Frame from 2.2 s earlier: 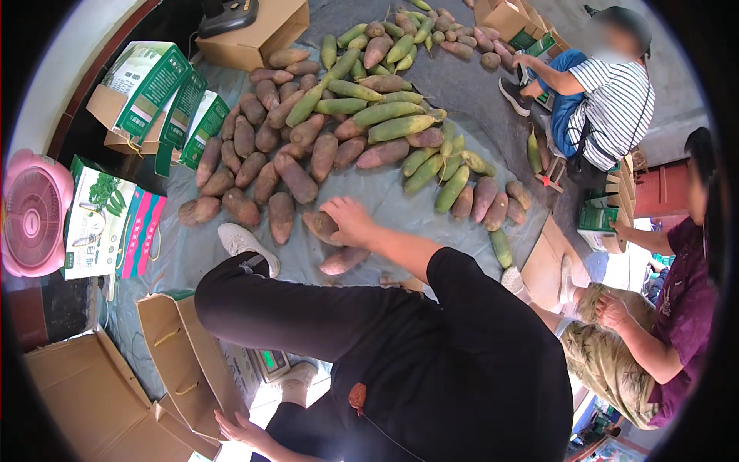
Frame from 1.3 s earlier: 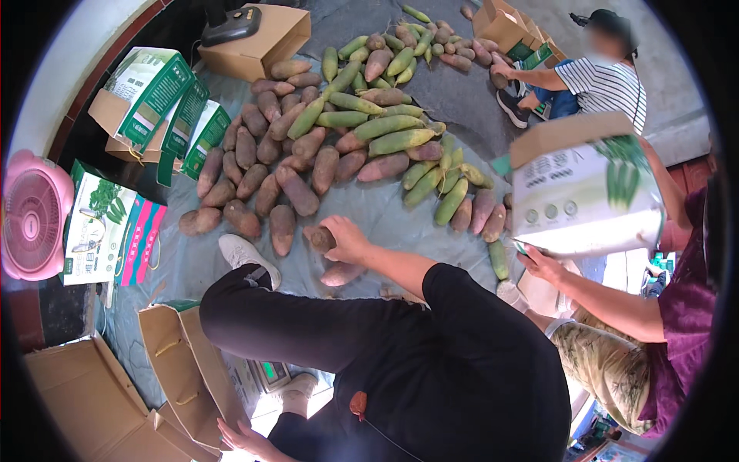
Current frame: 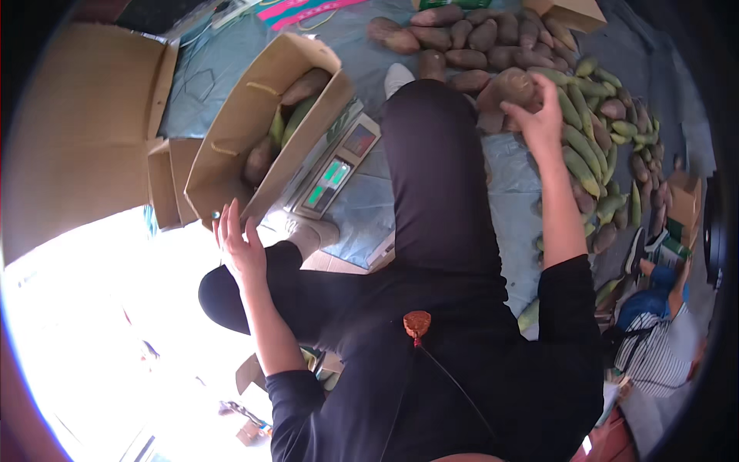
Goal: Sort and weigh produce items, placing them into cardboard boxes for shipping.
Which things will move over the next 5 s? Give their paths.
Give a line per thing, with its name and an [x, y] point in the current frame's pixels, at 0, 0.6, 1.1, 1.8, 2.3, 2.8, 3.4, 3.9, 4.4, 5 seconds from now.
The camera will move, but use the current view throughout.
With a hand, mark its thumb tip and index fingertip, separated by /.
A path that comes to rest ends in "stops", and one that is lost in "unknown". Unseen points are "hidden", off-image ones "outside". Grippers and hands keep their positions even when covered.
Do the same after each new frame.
brown sweet potato: [508, 91] [227, 72] [261, 140] stops
cardboard gift box with yellow handles: [271, 129] [246, 169] [287, 135] [288, 133] [289, 130] [288, 129] [284, 127] [291, 124] [283, 124] [276, 137]
right hand: [507, 103]/[530, 75] [238, 98]/[194, 56] [485, 87]/[491, 91] [477, 204]/[472, 199] [476, 206]/[473, 200] [471, 192]/[469, 189] [467, 189]/[463, 188] [475, 204]/[473, 201] [474, 198]/[474, 193] [463, 191]/[463, 189]

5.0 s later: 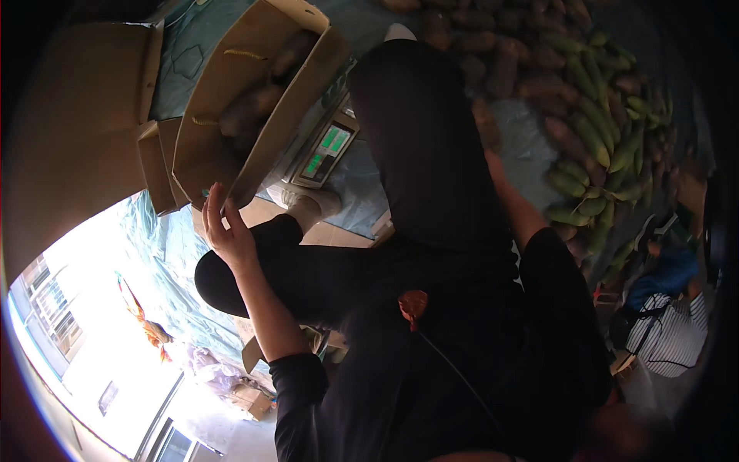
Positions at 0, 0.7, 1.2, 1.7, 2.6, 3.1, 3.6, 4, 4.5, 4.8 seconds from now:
cardboard gift box with yellow handles: [256, 104] [243, 106] [186, 162] [204, 238] [244, 328] hidden hidden hidden hidden hidden
left hand: [227, 199]/[217, 183] [276, 132]/[281, 118] [223, 175]/[219, 170] [229, 281]/[228, 280] [226, 265]/[221, 255] [243, 139]/[241, 120] [255, 137]/[255, 120] [248, 149]/[247, 131] [249, 149]/[248, 132] [250, 143]/[250, 126]
right hand: [472, 156]/[472, 154] [482, 139]/[480, 139] [471, 129]/[465, 133] [421, 83]/[421, 88] [475, 139]/[473, 143] [465, 150]/[469, 149] [462, 113]/[461, 108] outside unknown

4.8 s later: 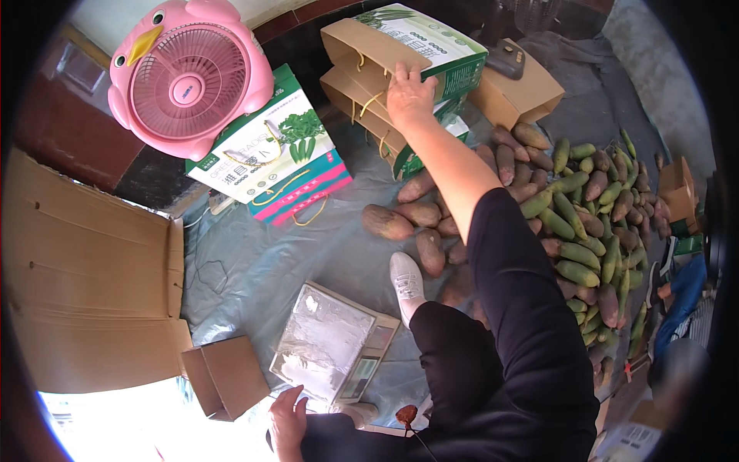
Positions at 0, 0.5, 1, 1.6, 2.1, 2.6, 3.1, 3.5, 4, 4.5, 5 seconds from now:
cardboard gift box with yellow handles: [404, 55] [445, 88] [346, 259] [291, 371] [301, 361] [294, 374] [294, 368] [291, 366] [286, 366] [307, 369] [301, 365]
pinkish sweet potato: [483, 359] [483, 359] [483, 359] [483, 359] [483, 359] [483, 359] [483, 359] [483, 359] [480, 355] [477, 341] [472, 322]
left hand: [305, 401]/[301, 389] [303, 408]/[300, 395] [295, 422]/[259, 412] [296, 415]/[291, 409] [312, 404]/[301, 393] [316, 369]/[310, 356] [274, 391]/[260, 377] [302, 412]/[288, 395] [296, 409]/[287, 401] [324, 416]/[319, 407] [318, 408]/[311, 402]
right hand: [398, 88]/[401, 76] [560, 79]/[547, 59] [518, 203]/[468, 200] [434, 275]/[423, 264] [491, 346]/[488, 343] [484, 359]/[482, 359] [494, 362]/[490, 360] [520, 354]/[519, 350] [486, 360]/[484, 344] [474, 358]/[475, 346] [471, 326]/[477, 294]

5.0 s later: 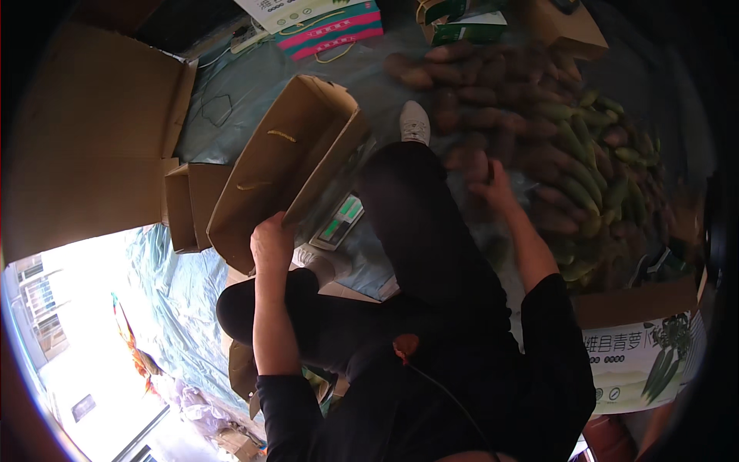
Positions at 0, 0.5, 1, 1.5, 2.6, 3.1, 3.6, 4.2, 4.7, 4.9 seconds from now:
cardboard gift box with yellow handles: [289, 171] [274, 189] [280, 178] [282, 168] [270, 169] [268, 167] [281, 167] [274, 186] [283, 171] [278, 170]
pinkish sweet potato: [477, 169] [231, 135] hidden hidden hidden hidden hidden hidden hidden hidden
short green radish: hidden hidden hidden hidden [554, 229] [549, 218] [553, 189] [287, 99] hidden hidden
left hand: [293, 224]/[288, 217] [288, 222]/[281, 216] [287, 224]/[282, 218] [283, 224]/[278, 211] [274, 226]/[265, 215] [274, 229]/[267, 216] [281, 223]/[275, 211] stops
right hand: [471, 188]/[483, 160] [272, 145]/[255, 116] [292, 164]/[289, 154] [458, 79]/[461, 65] [577, 230]/[583, 239] [568, 216]/[564, 215] [572, 184]/[566, 183] [299, 52]/[294, 69] [396, 85]/[392, 81] [506, 137]/[504, 134]

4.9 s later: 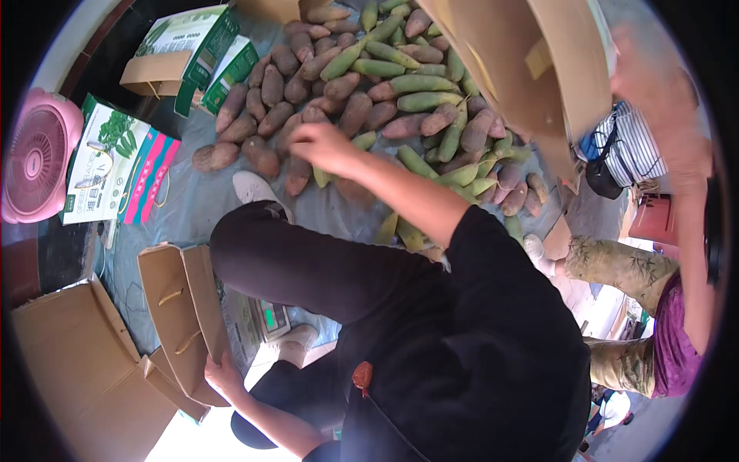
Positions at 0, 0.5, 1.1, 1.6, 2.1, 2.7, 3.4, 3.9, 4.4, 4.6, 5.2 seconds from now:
cardboard gift box with yellow handles: [191, 321] [197, 321] [182, 323] [182, 320] [193, 322] [196, 314] [202, 349] [194, 324] [194, 321] [195, 317] [189, 319]
green radish: [457, 178] [457, 178] [457, 178] [450, 179] [440, 184] [403, 166] [162, 318] hidden hidden hidden hidden
right hand: [292, 148]/[292, 145] [383, 200]/[383, 201] [399, 200]/[398, 199] [471, 169]/[482, 170] [458, 160]/[462, 164] [401, 145]/[401, 121] [151, 311]/[140, 277] [225, 182]/[221, 176] [371, 199]/[371, 192] [388, 197]/[388, 191] [422, 176]/[422, 174]

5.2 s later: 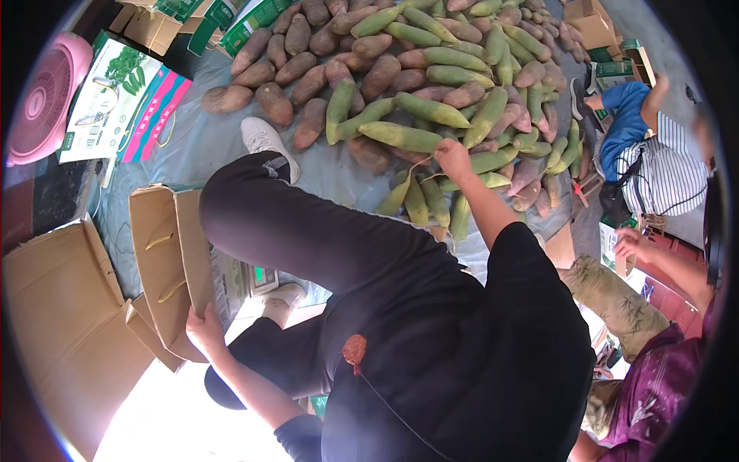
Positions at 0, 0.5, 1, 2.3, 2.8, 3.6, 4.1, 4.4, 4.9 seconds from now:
green radish: [432, 111] [424, 110] [422, 110] [185, 266] stops
long green radish: hidden hidden hidden hidden [431, 109] [431, 109] [403, 116] [386, 127] [157, 163]
right hand: [437, 153]/[437, 150] [445, 122]/[463, 110] [433, 114]/[439, 116] [126, 237]/[126, 213] [359, 170]/[358, 167] [449, 140]/[459, 122] [445, 145]/[459, 127] [434, 119]/[436, 124] [274, 77]/[273, 97]

